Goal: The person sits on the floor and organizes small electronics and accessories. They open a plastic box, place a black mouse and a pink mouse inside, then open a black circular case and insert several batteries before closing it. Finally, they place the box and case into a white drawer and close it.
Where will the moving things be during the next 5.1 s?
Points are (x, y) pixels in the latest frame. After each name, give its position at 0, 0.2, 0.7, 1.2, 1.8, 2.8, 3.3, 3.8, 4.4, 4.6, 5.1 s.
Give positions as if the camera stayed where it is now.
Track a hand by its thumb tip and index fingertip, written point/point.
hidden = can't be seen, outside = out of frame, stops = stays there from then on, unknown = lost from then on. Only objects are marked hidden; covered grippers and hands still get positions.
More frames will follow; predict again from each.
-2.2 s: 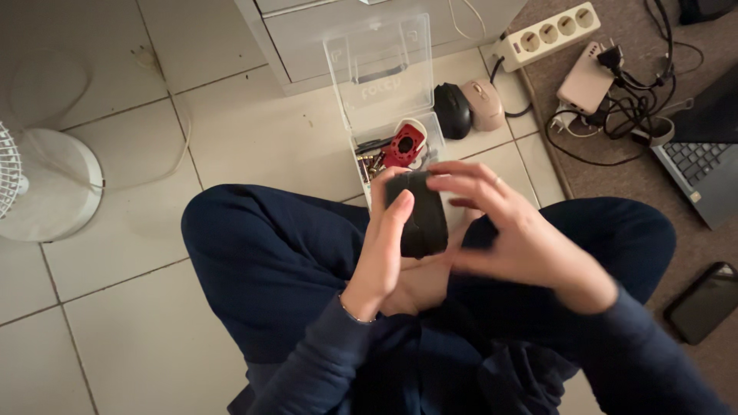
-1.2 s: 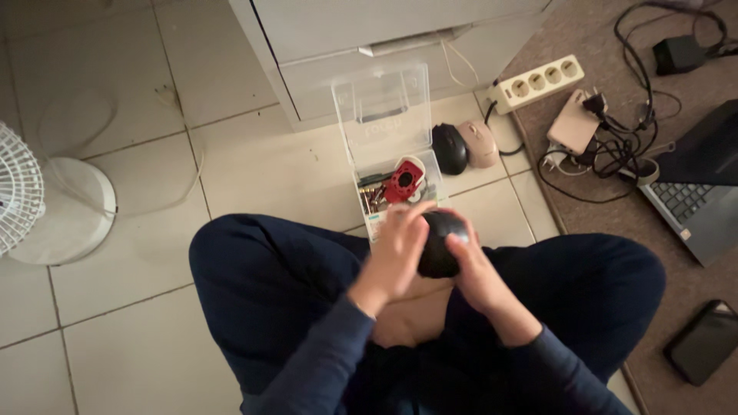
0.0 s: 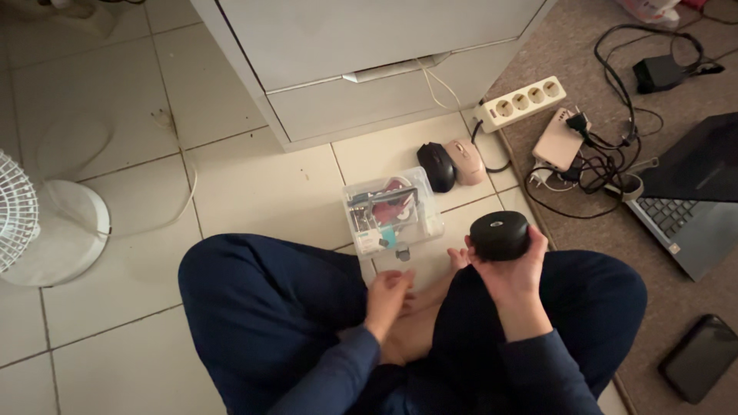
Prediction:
black round case: (499, 235) (483, 235) (416, 292) (413, 287) (416, 275) (416, 282) (415, 280) (417, 277) (418, 275) (427, 264) (483, 187)
clear plastic box: (390, 212) (390, 212) (388, 214) (388, 212) (382, 205) (381, 205) (386, 204) (390, 201) (381, 191) stops
white drawer: (389, 35) (389, 35) (389, 35) (389, 35) (389, 35) (389, 35) (389, 35) (389, 35) (389, 35) (389, 35) outside
left hand: (409, 269)/(405, 272) (402, 258)/(403, 257) (398, 261)/(396, 255) (394, 255)/(397, 253) (396, 256)/(387, 243) (393, 251)/(366, 247) (395, 248)/(359, 249) (397, 254)/(363, 203) (384, 245)/(366, 215) (381, 176)/(363, 149) (405, 20)/outside
right hand: (533, 225)/(489, 220) (516, 226)/(476, 217) (408, 299)/(411, 249) (405, 297)/(409, 246) (408, 286)/(413, 224) (406, 291)/(411, 220) (406, 289)/(412, 220) (404, 286)/(413, 218) (407, 280)/(415, 217) (417, 253)/(415, 210) (519, 179)/(471, 169)

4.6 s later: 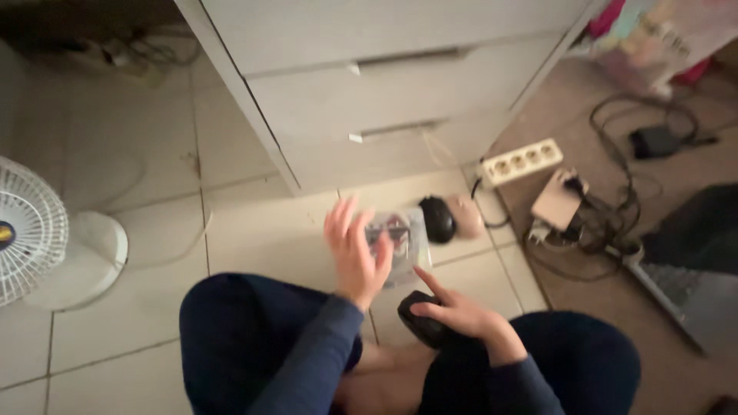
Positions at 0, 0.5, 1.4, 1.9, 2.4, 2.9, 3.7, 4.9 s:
black round case: (424, 319) (484, 248) (667, 164) (497, 66) (503, 71) stops
pink computer mouse: (466, 216) (466, 216) (466, 216) (466, 216) (466, 216) (473, 194) (502, 107) (468, 152)
black computer mouse: (437, 219) (437, 219) (437, 219) (437, 219) (437, 219) hidden hidden (575, 254)
white drawer: (398, 98) (407, 84) (443, 187) (446, 202) (441, 188) (449, 179) (448, 195) (456, 186)
left hand: (383, 233)/(368, 208) (411, 102)/(400, 40) (436, 199)/(440, 152) (443, 222)/(447, 171) (438, 199)/(442, 152) (441, 197)/(444, 147) (440, 214)/(443, 165) (444, 205)/(440, 155)
right hand: (415, 307)/(416, 265) (515, 242)/(470, 231) (679, 189)/(694, 138) (475, 91)/(507, 45) (499, 210)/(518, 194) (499, 206)/(525, 198) (537, 144)/(513, 105) (602, 243)/(595, 241)

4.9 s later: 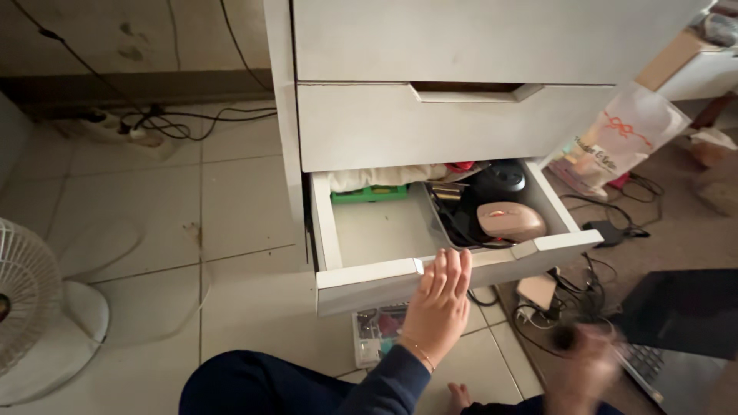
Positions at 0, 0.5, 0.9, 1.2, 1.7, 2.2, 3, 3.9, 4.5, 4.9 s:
clear plastic box: (378, 333) (378, 333) (378, 333) (378, 333) (378, 333) (400, 361) (548, 403) (422, 246) (409, 252) (403, 252)
black computer mouse: (567, 339) (475, 219) (471, 252) (500, 287) stops
white drawer: (461, 272) (470, 292) (472, 292) (473, 299) (471, 301) (471, 301) (471, 301) (468, 316) (476, 315) (479, 314)
left hand: (464, 292)/(463, 250) (469, 312)/(476, 273) (470, 318)/(478, 277) (474, 329)/(485, 287) (367, 341)/(350, 329) (359, 340)/(362, 335) (388, 394)/(361, 365) (396, 334)/(358, 313) stops
right hand: (590, 329)/(583, 327) (465, 214)/(485, 191) (464, 251)/(482, 217) (468, 245)/(488, 225) (429, 327)/(446, 315) (416, 360)/(422, 346) outside/(594, 413) (426, 254)/(464, 219) (402, 268)/(420, 234) (398, 268)/(419, 236)

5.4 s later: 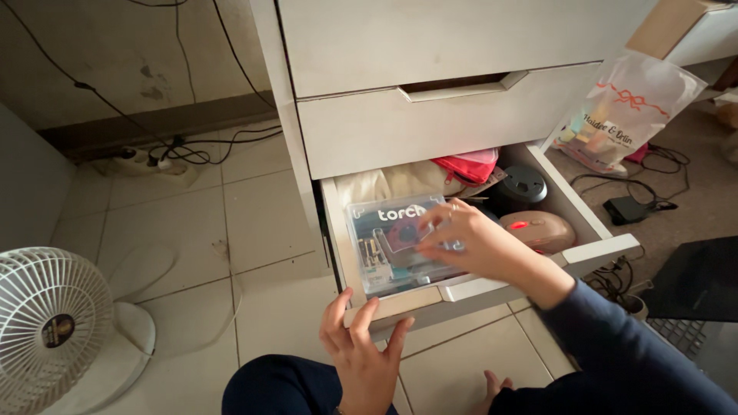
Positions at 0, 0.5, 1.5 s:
clear plastic box: (404, 242) (397, 211) hidden
white drawer: (490, 295) (465, 259) (421, 185)
left hand: (410, 320)/(370, 300) (395, 281)/(357, 260) (379, 202)/(335, 173)
right hand: (424, 263)/(416, 251) (507, 257)/(548, 220) (432, 204)/(473, 166)

